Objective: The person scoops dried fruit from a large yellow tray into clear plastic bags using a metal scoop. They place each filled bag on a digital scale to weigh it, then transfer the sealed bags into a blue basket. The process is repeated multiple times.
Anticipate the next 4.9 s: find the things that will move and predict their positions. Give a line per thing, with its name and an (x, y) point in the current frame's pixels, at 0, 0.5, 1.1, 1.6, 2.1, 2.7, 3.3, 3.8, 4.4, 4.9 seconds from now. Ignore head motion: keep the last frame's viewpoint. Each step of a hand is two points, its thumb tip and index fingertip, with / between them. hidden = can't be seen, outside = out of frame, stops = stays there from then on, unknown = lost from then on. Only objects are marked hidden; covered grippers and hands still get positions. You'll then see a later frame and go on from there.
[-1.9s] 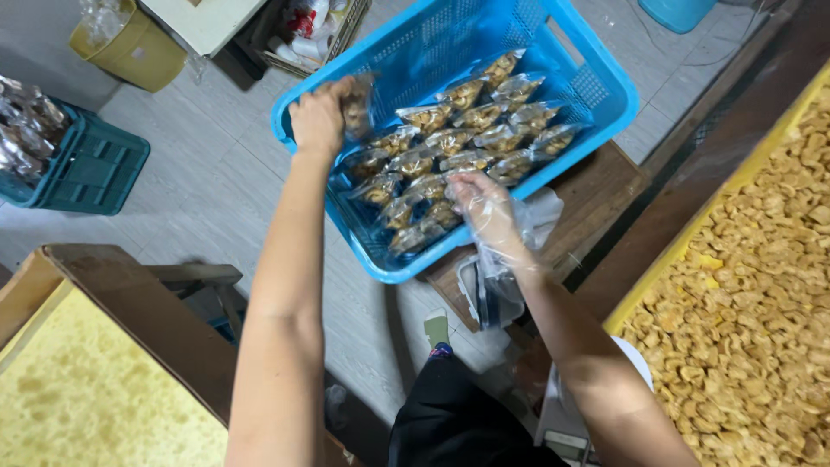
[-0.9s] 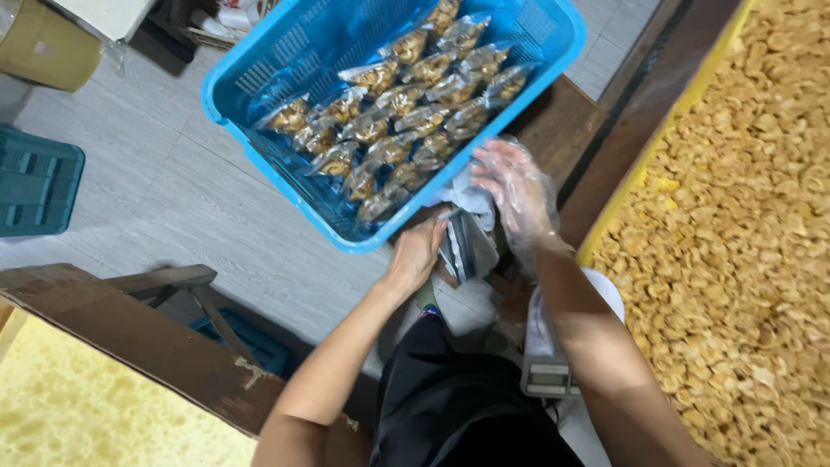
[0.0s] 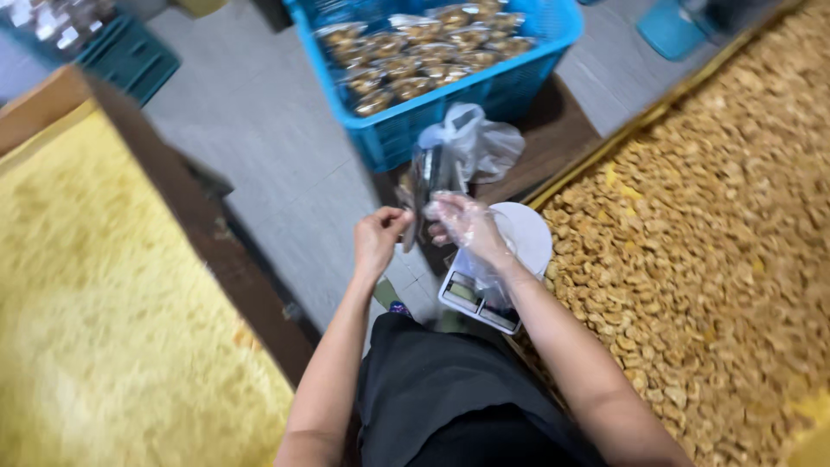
clear silver-backed zip pouch: (411, 211) (213, 294) outside outside outside outside outside outside outside outside
left hand: (405, 218)/(404, 218) (269, 337)/(261, 323) outside outside outside outside outside outside outside outside
right hand: (437, 211)/(433, 200) (277, 324)/(281, 328) outside outside outside outside outside outside outside outside

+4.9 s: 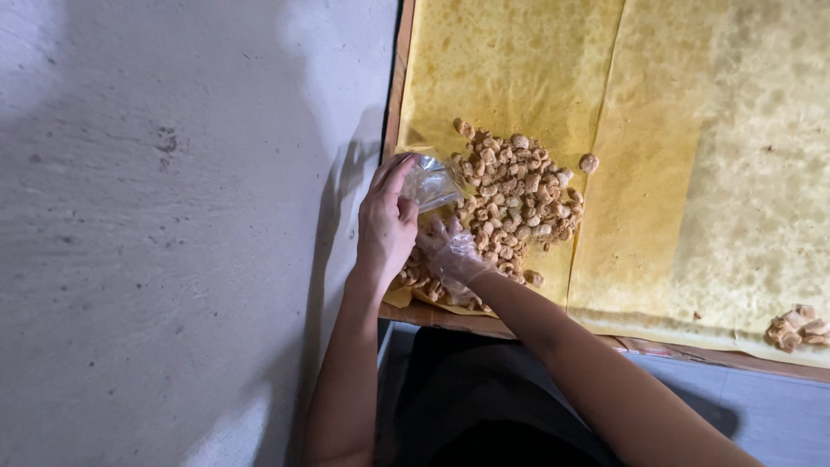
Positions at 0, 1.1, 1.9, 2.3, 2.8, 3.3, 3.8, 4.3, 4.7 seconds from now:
clear silver-backed zip pouch: (429, 183) (516, 206) (478, 201) (469, 210) (449, 218) (443, 220) (459, 218) (527, 213) (523, 228)
left hand: (406, 200)/(415, 152) (520, 225)/(505, 178) (477, 220)/(472, 178) (461, 231)/(455, 187) (443, 240)/(436, 196) (440, 241)/(433, 197) (456, 243)/(451, 187) (527, 233)/(521, 181) (515, 234)/(521, 189)
right hand: (427, 259)/(408, 235) (590, 222)/(551, 175) (580, 186)/(575, 174) (400, 262)/(393, 243) (460, 289)/(430, 268) (454, 275)/(432, 256) (494, 204)/(494, 191) (585, 212)/(563, 191) (570, 253)/(591, 211)

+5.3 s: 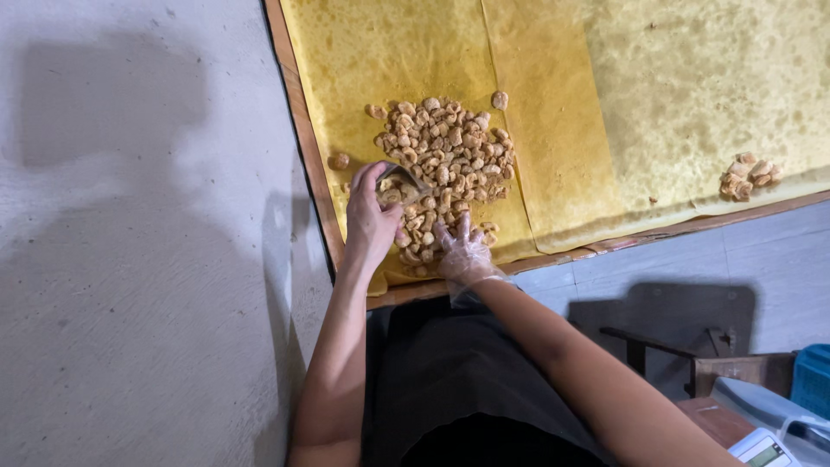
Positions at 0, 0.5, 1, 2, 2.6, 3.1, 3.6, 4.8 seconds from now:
clear silver-backed zip pouch: (399, 189) (396, 191) (429, 183) (417, 175) (368, 174) (364, 174) (370, 177) (426, 173)
left hand: (398, 204)/(383, 162) (396, 207)/(380, 164) (432, 197)/(418, 160) (425, 188)/(418, 151) (369, 192)/(354, 152) (364, 194)/(350, 154) (364, 198)/(352, 156) (427, 187)/(412, 141)
right hand: (439, 267)/(437, 224) (452, 262)/(444, 231) (479, 176)/(488, 130) (444, 152)/(440, 132) (441, 264)/(411, 262) (448, 192)/(414, 182) (439, 223)/(449, 193) (475, 157)/(480, 135)

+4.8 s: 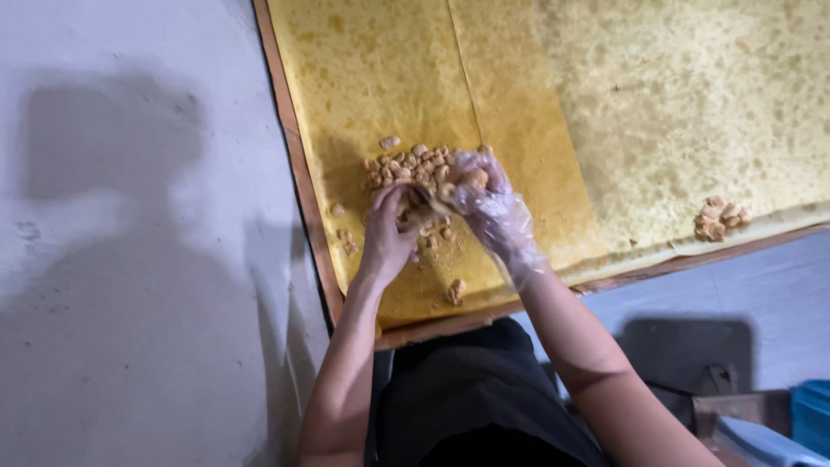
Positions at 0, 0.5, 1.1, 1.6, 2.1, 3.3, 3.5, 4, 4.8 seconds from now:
clear silver-backed zip pouch: (418, 208) (430, 202) (416, 205) (404, 213) (545, 240) outside outside outside outside
left hand: (419, 221)/(404, 179) (434, 224)/(418, 179) (415, 213)/(409, 178) (396, 224)/(391, 186) (530, 245)/(555, 218) outside outside outside outside
right hand: (462, 192)/(466, 172) (470, 165)/(472, 142) (446, 171)/(452, 152) (503, 182)/(509, 171) (638, 264)/(649, 261) outside outside outside outside

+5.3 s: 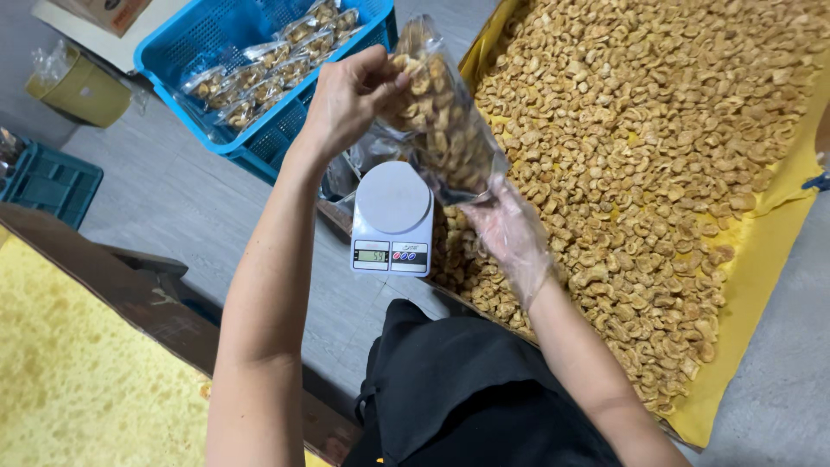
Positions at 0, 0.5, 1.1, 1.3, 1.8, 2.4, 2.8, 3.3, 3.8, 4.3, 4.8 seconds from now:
clear silver-backed zip pouch: (438, 117) (458, 141) (473, 176) (470, 172) (447, 172) (448, 192) (468, 291) (440, 289) (421, 287) (407, 298) (404, 292)
left hand: (404, 81)/(395, 91) (440, 94)/(437, 89) (431, 173)/(421, 172) (433, 163)/(455, 147) (443, 135)/(442, 122) (431, 157)/(424, 149) (450, 225)/(435, 219) (433, 223)/(421, 221) (410, 214)/(417, 182) (426, 219)/(421, 207) (348, 232)/(342, 225)
right hand: (491, 175)/(472, 170) (495, 187)/(478, 177) (507, 202)/(490, 185) (502, 205)/(486, 188) (483, 212)/(471, 204) (482, 243)/(458, 234) (466, 224)/(460, 195) (450, 210)/(447, 194) (450, 208)/(443, 195) (431, 216)/(423, 215) (447, 214)/(447, 221)

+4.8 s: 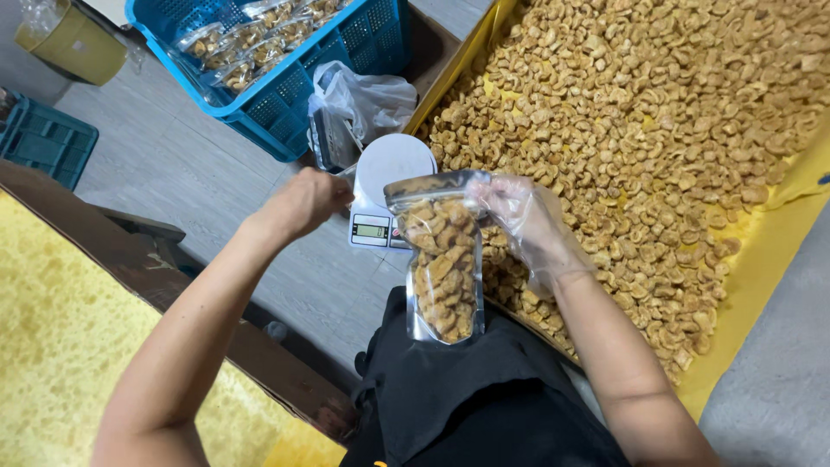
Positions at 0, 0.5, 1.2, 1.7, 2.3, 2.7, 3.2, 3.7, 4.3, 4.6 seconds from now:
clear silver-backed zip pouch: (441, 257) (372, 222) (282, 9) (312, 56) (251, 22) (251, 22) hidden hidden hidden hidden
empty clear silver-backed zip pouch: hidden hidden hidden hidden hidden (381, 206) (294, 225) outside outside outside
left hand: (362, 197)/(354, 190) (371, 191)/(383, 200) (287, 30)/(293, 6) (328, 84)/(328, 66) (402, 193)/(395, 195) (382, 204)/(381, 208) (297, 241)/(298, 245) (147, 466)/(133, 462) outside outside
right hand: (467, 188)/(464, 196) (437, 159)/(422, 157) (437, 144)/(430, 144) (443, 148)/(441, 152) (427, 151)/(425, 150) (442, 179)/(438, 176) (307, 209)/(304, 207) (134, 462)/outside outside outside

